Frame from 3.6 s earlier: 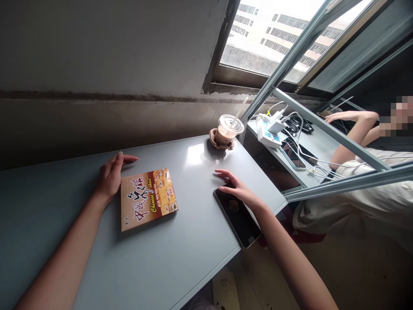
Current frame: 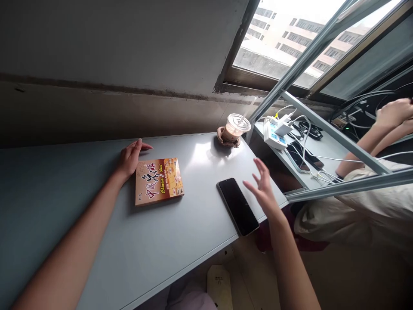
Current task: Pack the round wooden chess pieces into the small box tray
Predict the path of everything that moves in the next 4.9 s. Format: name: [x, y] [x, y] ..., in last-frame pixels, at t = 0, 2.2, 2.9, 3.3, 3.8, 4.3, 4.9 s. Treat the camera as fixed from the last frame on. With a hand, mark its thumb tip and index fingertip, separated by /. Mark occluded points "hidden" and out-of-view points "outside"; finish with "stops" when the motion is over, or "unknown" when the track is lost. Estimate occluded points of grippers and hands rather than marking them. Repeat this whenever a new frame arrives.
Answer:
printed Chinese chess box lid: [159, 181] [159, 181] [159, 181] [159, 179] [167, 195] [17, 180] [26, 178]
black smartphone: [237, 206] [237, 206] [236, 184] [233, 179] stops
small square box tray: hidden hidden hidden hidden hidden [158, 195] [158, 185]
left hand: [139, 139]/[151, 150] [133, 180]/[134, 171] [138, 178]/[141, 170] [135, 183]/[144, 175] [147, 212]/[105, 183] [58, 197]/[76, 172] [132, 161]/[138, 160]

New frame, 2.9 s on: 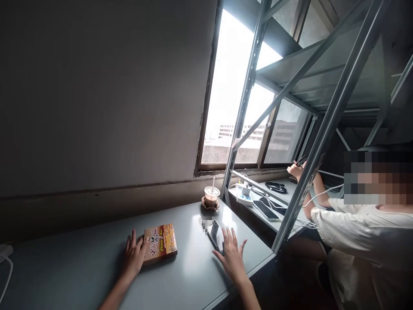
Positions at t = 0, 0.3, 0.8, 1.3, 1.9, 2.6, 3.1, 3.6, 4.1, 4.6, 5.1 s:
printed Chinese chess box lid: [159, 243] [159, 242] [165, 235] [76, 247] stops
round wooden chess piece: hidden hidden hidden [169, 227] [169, 227] [174, 221] [187, 222] [186, 222] hidden hidden hidden
round wooden chess piece: hidden hidden hidden [170, 233] [170, 233] [170, 233] [170, 233] [170, 233] [171, 233] [185, 226] hidden
left hand: [144, 245]/[146, 239] [143, 246]/[148, 242] [154, 248]/[137, 229] [94, 258]/[107, 241] [143, 228]/[146, 229] [146, 231]/[147, 231] stops
right hand: [216, 247]/[220, 229] [180, 225]/[180, 222] [181, 242]/[184, 219] [179, 230]/[176, 222] [170, 224]/[168, 222] [175, 221]/[175, 220] [187, 222]/[184, 222] [187, 223]/[185, 220] [170, 234]/[170, 232] [184, 225]/[186, 226] [170, 240]/[171, 236]

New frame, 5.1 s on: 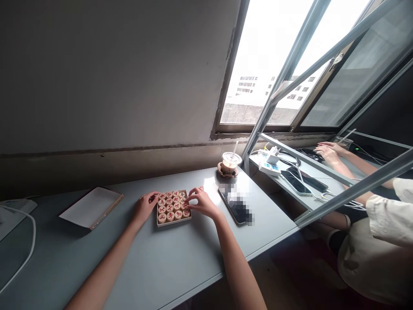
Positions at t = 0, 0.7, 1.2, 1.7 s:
round wooden chess piece: [186, 204] [201, 196] stops
round wooden chess piece: [186, 213] [186, 213] [190, 211] [205, 202]
right hand: [184, 207]/[185, 203] [194, 200]/[195, 197] [190, 212]/[192, 207] [210, 192]/[213, 188]

